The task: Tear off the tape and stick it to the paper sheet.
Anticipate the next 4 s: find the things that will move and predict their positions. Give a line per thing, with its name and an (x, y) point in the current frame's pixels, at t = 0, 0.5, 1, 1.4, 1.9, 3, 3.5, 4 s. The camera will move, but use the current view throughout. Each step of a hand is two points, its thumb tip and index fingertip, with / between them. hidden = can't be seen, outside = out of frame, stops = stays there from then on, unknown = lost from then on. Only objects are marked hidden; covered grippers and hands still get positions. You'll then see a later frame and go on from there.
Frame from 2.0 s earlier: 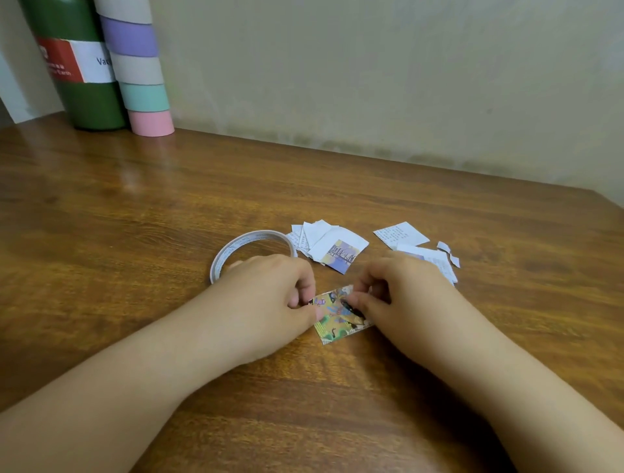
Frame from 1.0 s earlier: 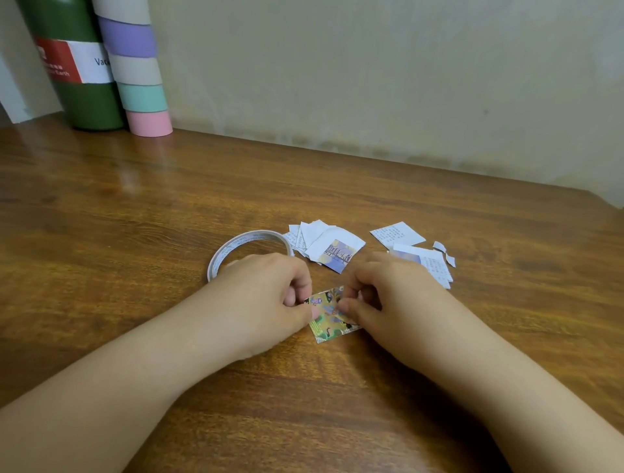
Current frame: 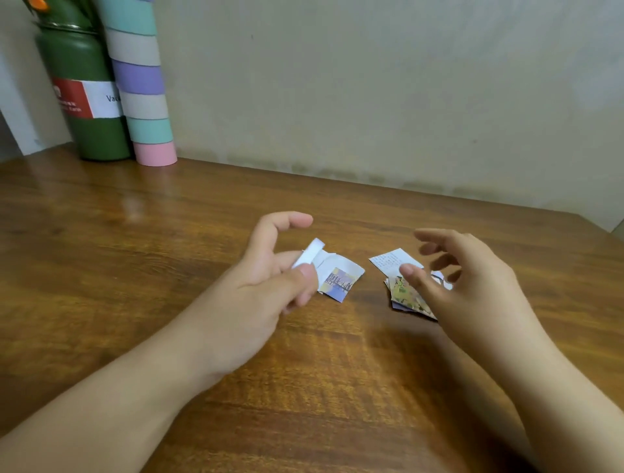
thin white tape roll: (303, 261) (350, 284) (318, 264) (318, 267) (323, 275) (324, 291) (303, 272) (312, 294)
small piece of double-sided tape: hidden hidden hidden hidden hidden hidden (358, 219) (326, 235)
left hand: (309, 271)/(323, 224) (347, 287)/(354, 298) (346, 288)/(352, 296) (343, 288)/(342, 294) (334, 282)/(333, 301) (328, 272)/(328, 289) (315, 265)/(340, 214) (319, 272)/(356, 254)
right hand: (400, 265)/(407, 229) (373, 276)/(368, 263) (346, 274)/(348, 259) (341, 278)/(356, 228) (336, 281)/(339, 278) (338, 308)/(333, 320) (421, 280)/(356, 218) (359, 314)/(318, 234)

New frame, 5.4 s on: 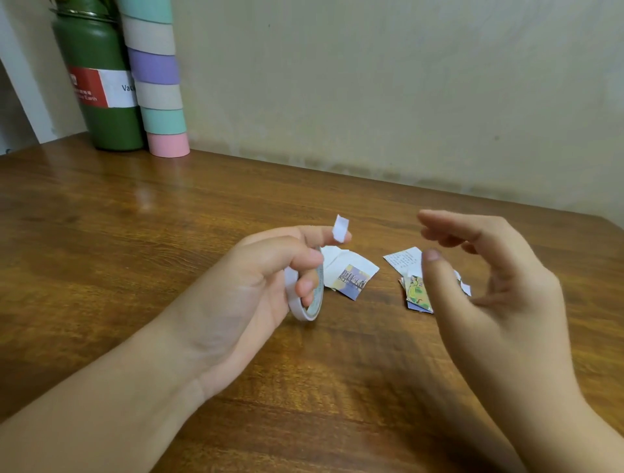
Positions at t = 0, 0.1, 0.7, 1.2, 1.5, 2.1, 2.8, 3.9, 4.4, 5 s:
thin white tape roll: (304, 285) (308, 277) (326, 273) (339, 258) (339, 257) (344, 263) (347, 263) (352, 267) (349, 272) (352, 277)
small piece of double-sided tape: (340, 228) (352, 237) (386, 258) (390, 255) (392, 252) (390, 253) (392, 258) (393, 260) (394, 258) (397, 254)
left hand: (324, 284)/(363, 262) (327, 296)/(373, 259) (366, 340)/(384, 272) (367, 360)/(417, 244) (363, 355)/(423, 250) (361, 357)/(420, 260) (359, 353)/(423, 257) (357, 357)/(426, 260) (354, 354)/(428, 273) (350, 356)/(420, 278)
right hand: (427, 254)/(416, 221) (412, 253)/(404, 241) (389, 263)/(389, 266) (397, 254)/(396, 259) (403, 252)/(401, 259) (399, 254)/(401, 259) (398, 262)/(395, 270) (392, 272)/(390, 275) (390, 273)/(391, 277) (396, 273)/(397, 277)

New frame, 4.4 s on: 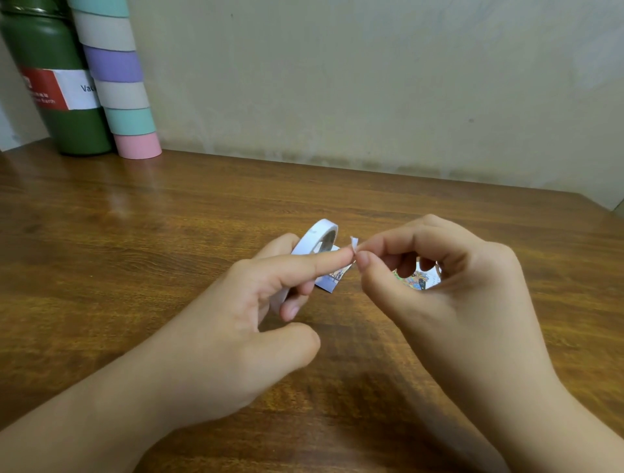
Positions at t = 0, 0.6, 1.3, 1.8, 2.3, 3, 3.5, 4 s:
thin white tape roll: (305, 263) (307, 269) (311, 250) (310, 257) (306, 271) (315, 267) (311, 275) (311, 275)
left hand: (314, 348)/(386, 259) (307, 351)/(378, 264) (320, 344)/(374, 251) (319, 347)/(383, 229) (318, 350)/(390, 246) (321, 355)/(382, 260) (318, 352)/(390, 262) (323, 342)/(347, 278)
right hand: (353, 262)/(353, 266) (357, 261)/(357, 265) (337, 257)/(347, 277) (351, 261)/(350, 277) (352, 262)/(355, 267) (358, 262)/(353, 267) (356, 264)/(351, 264) (359, 268)/(354, 267)

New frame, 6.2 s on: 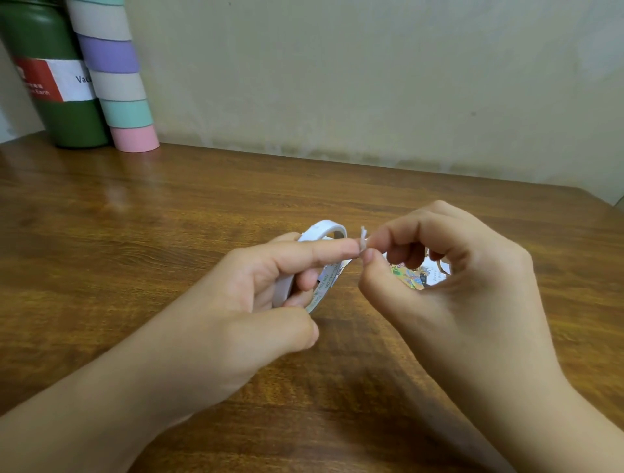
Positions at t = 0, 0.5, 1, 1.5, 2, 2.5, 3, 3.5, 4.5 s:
thin white tape roll: (310, 266) (307, 266) (302, 263) (272, 256) (258, 249) (232, 228) (227, 226) (257, 255) (277, 254)
small piece of double-sided tape: (363, 239) (361, 243) (359, 239) (320, 224) (307, 228) (279, 219) (274, 215) (296, 227) (321, 261)
white tape backing scrap: hidden hidden (369, 242) (433, 253) hidden hidden hidden hidden hidden
paper square with purple picture and text on reverse: (333, 267) (333, 267) (333, 267) (333, 267) (333, 267) (314, 260) (313, 245) (347, 341) (347, 341)
left hand: (316, 339)/(354, 270) (313, 322)/(343, 260) (316, 313)/(340, 261) (295, 288)/(349, 225) (285, 272)/(328, 234) (263, 245)/(291, 228) (259, 241)/(288, 226) (272, 268)/(317, 245) (297, 299)/(340, 274)

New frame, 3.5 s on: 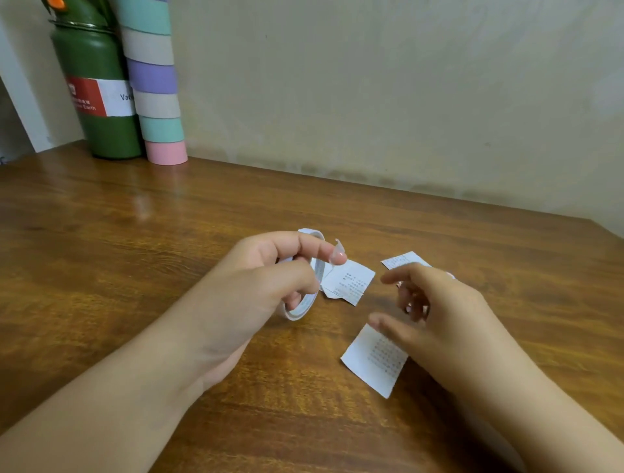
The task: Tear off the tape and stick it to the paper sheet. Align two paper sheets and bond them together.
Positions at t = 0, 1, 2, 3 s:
thin white tape roll: (302, 274) (322, 274) (321, 293) (319, 304)
small piece of double-sided tape: (338, 251) (362, 283) (376, 350) (375, 347)
left hand: (316, 286)/(356, 267) (339, 316)/(378, 296) (341, 352)/(378, 359) (327, 362)/(371, 363)
right hand: (364, 314)/(373, 286) (364, 291)/(361, 285) (394, 331)/(371, 351) (389, 326)/(372, 351)

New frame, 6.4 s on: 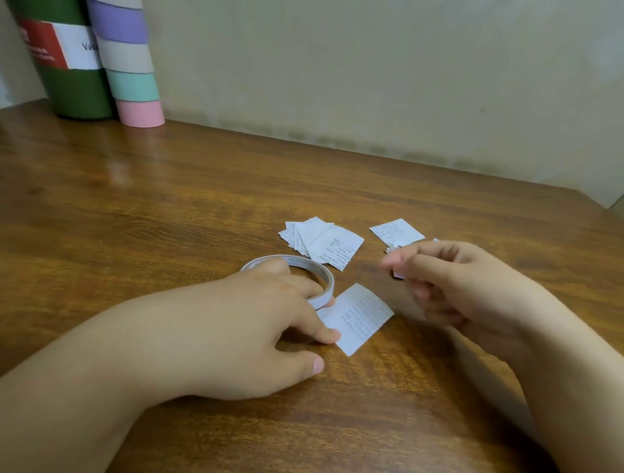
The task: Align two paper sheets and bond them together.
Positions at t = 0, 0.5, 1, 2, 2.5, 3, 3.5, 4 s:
thin white tape roll: hidden (284, 280) (302, 260) (248, 263) (222, 264) stops
white paper square with printed text: (336, 246) (332, 241) (389, 201) (358, 274) (343, 300) (341, 302) (344, 302) (344, 295)
right hand: (390, 270)/(377, 277) (320, 251)/(329, 220) (423, 190)/(409, 203) (377, 256)/(376, 272) (366, 273)/(368, 291) (364, 276)/(365, 293) (363, 276)/(364, 292) (364, 272)/(369, 287)

